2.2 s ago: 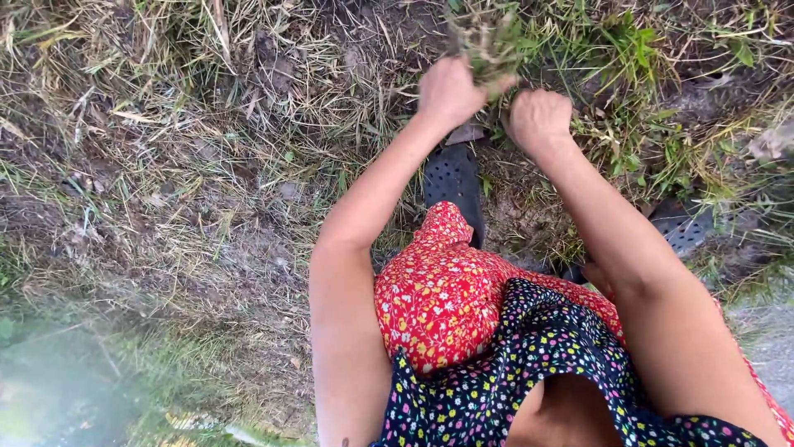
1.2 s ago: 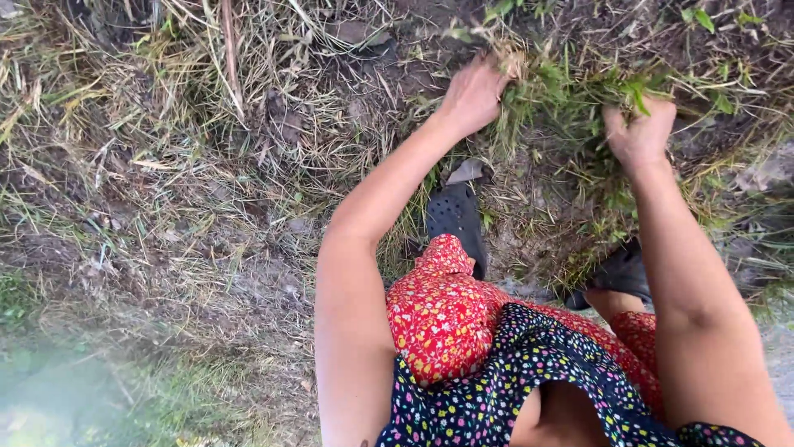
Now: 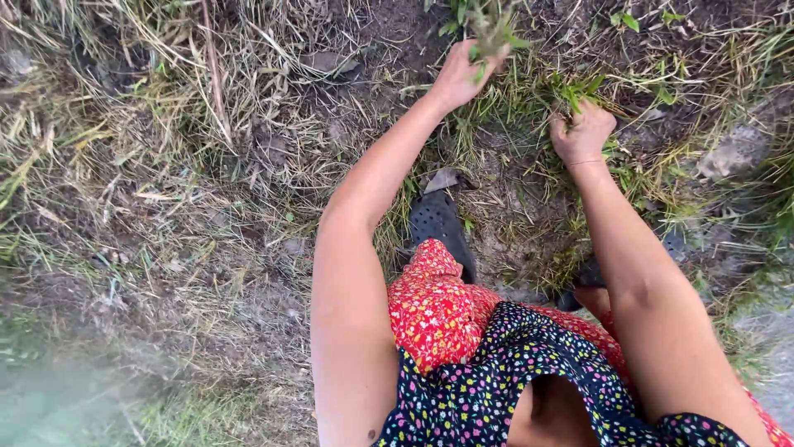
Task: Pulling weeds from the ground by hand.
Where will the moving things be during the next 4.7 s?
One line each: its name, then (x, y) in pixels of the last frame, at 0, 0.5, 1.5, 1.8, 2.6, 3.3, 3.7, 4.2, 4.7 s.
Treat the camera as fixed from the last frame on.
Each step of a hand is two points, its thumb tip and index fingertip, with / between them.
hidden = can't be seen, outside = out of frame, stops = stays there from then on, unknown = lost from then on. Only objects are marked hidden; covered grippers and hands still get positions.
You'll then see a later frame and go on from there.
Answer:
bunch of green leafy weeds: (493, 37) (461, 58) (419, 64) (447, 26) (478, 54) outside (498, 44) (477, 16) outside
left hand: (499, 60)/(500, 51) (468, 85)/(486, 59) (422, 84)/(427, 84) (455, 20)/(455, 2) (455, 51)/(460, 32) outside outside/(461, 0) unknown
right hand: (561, 110)/(562, 92) (553, 111)/(559, 98) (552, 110)/(554, 92) (554, 110)/(558, 90) (558, 107)/(560, 95) (558, 108)/(562, 105) (553, 111)/(554, 102) stops

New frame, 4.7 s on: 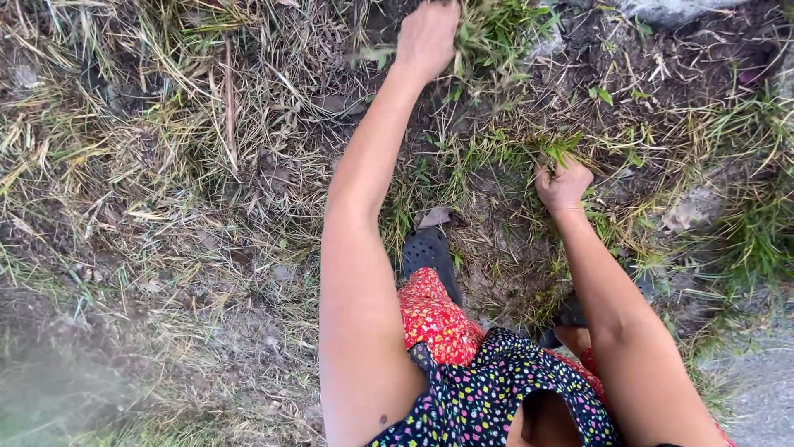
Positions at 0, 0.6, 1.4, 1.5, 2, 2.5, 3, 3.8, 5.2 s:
bunch of green leafy weeds: (469, 40) (551, 22) (541, 83) (538, 95) (514, 146) (508, 147) outside hidden hidden
clump of long grass with roots: (754, 238) (754, 238) (754, 238) (754, 238) (754, 238) (754, 238) (754, 238) (754, 238) (771, 321)
left hand: (446, 38)/(453, 28) (536, 6)/(532, 5) (513, 80)/(523, 60) (510, 96)/(516, 79) (517, 166)/(508, 162) (494, 151)/(518, 154) (655, 255)/(660, 215) (608, 251)/(631, 232) (675, 278)/(661, 269)
right hand: (542, 162)/(547, 150) (552, 163)/(556, 157) (546, 184)/(550, 173) (543, 187)/(548, 177) (552, 174)/(557, 171) (516, 160)/(526, 143) (782, 269)/outside outside (642, 285)/(634, 281)

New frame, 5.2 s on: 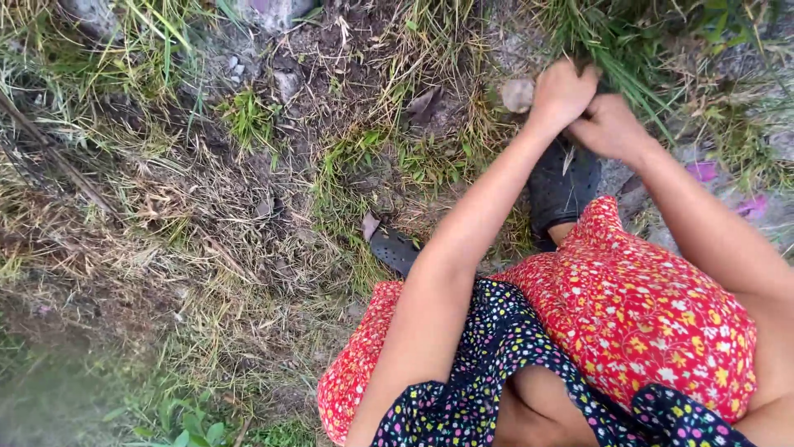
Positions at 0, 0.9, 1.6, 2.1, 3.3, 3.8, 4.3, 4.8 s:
clump of long grass with roots: (602, 56) (574, 50) (565, 49) (546, 49) (560, 59) (560, 69) (620, 101) (530, 106)
left hand: (592, 65)/(581, 68) (533, 17)/(527, 25) (570, 53)/(544, 50) (529, 72)/(519, 82) (558, 82)/(543, 88) (554, 125)/(543, 135) (545, 90)/(528, 105) (500, 43)/(485, 36)
right hand: (565, 116)/(568, 113) (545, 106)/(548, 83) (548, 94)/(548, 98) (570, 39)/(550, 48) (574, 56)/(552, 60) (563, 64)/(556, 82) (636, 91)/(617, 110) (533, 54)/(518, 68)

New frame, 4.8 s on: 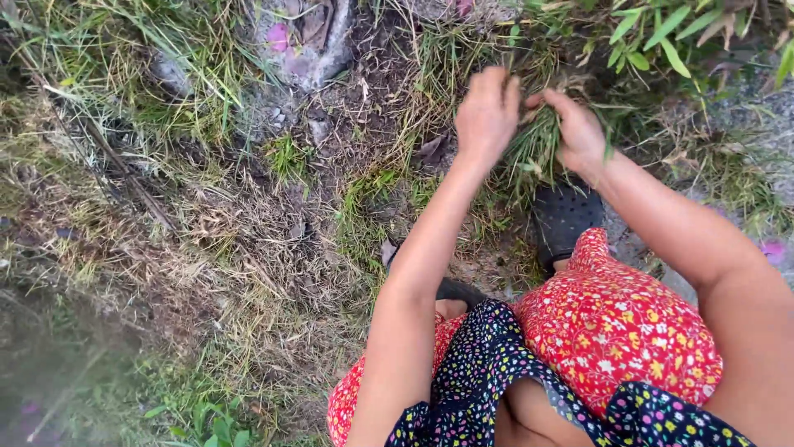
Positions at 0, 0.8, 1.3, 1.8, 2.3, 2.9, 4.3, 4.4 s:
clump of long grass with roots: (543, 139) (508, 138) (466, 60) (435, 48) (514, 64) (456, 34) (420, 50) (426, 36)
left hand: (516, 81)/(503, 73) (455, 34)/(444, 52) (446, 62)/(441, 66) (443, 88)/(440, 88) (471, 28)/(464, 54) (451, 77)/(447, 83) (419, 83)/(413, 94) (424, 92)/(418, 99)
right hand: (550, 90)/(534, 103) (515, 93)/(507, 104) (478, 28)/(460, 34) (444, 19)/(439, 33) (497, 61)/(495, 77) (451, 21)/(446, 33) (405, 58)/(436, 85) (416, 58)/(446, 88)

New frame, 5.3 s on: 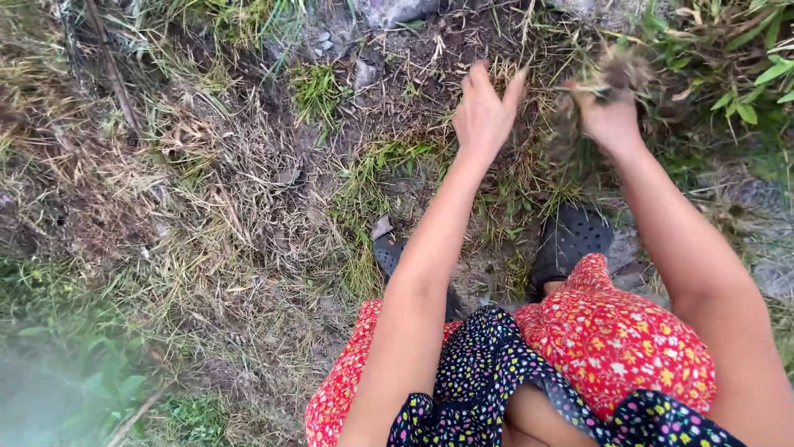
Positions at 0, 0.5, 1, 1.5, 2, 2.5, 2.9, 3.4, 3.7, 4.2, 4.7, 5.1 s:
clump of long grass with roots: (610, 79) (495, 48) (597, 83) (508, 76) (575, 69) (515, 122) (535, 111) (570, 127) (565, 127) (568, 127) (564, 131) (540, 158)
left hand: (517, 72)/(481, 64) (502, 87)/(504, 89) (522, 91)/(487, 83) (520, 111)/(516, 117) (513, 100)/(504, 107) (478, 86)/(450, 84) (480, 109)/(475, 124) (551, 37)/(510, 31) (501, 47)/(506, 46) (539, 20)/(526, 25) (474, 125)/(470, 102) (429, 150)/(417, 153)
right hand: (574, 84)/(568, 88) (503, 68)/(517, 68) (576, 91)/(577, 83) (518, 96)/(533, 94) (555, 88)/(551, 73) (518, 137)/(537, 133) (545, 124)/(558, 126) (584, 139)/(597, 138) (593, 138)/(605, 143) (587, 133)/(595, 134) (575, 128)/(586, 127) (551, 148)/(567, 155)

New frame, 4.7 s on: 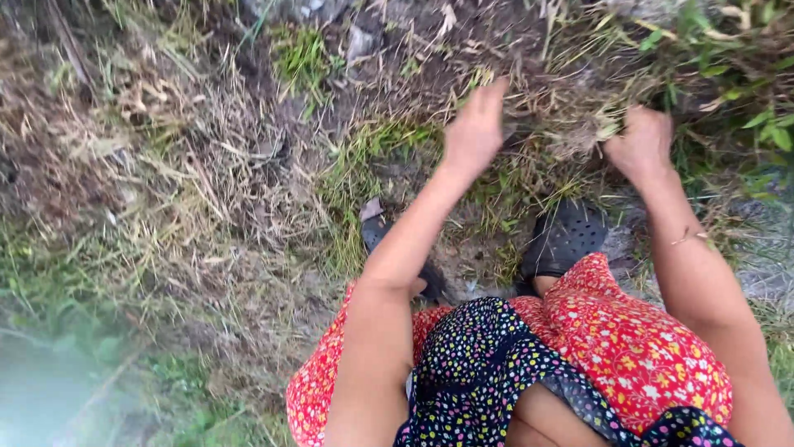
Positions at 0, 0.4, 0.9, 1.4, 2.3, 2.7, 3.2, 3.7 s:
clump of long grass with roots: (588, 124) (559, 151) (592, 132) (560, 139) (500, 172) (564, 209) (677, 201) (619, 167)
left hand: (496, 110)/(496, 84) (439, 131)/(426, 134) (468, 155)/(468, 157) (497, 180)/(496, 189) (477, 169)/(473, 186) (499, 162)/(508, 169) (560, 196)/(547, 196) (544, 173)/(528, 176)
right hand: (601, 121)/(612, 122) (572, 141)/(588, 150) (599, 131)/(595, 140) (554, 154)/(544, 141) (509, 177)/(523, 171) (576, 195)/(581, 205) (652, 201)/(653, 197) (608, 194)/(617, 185)

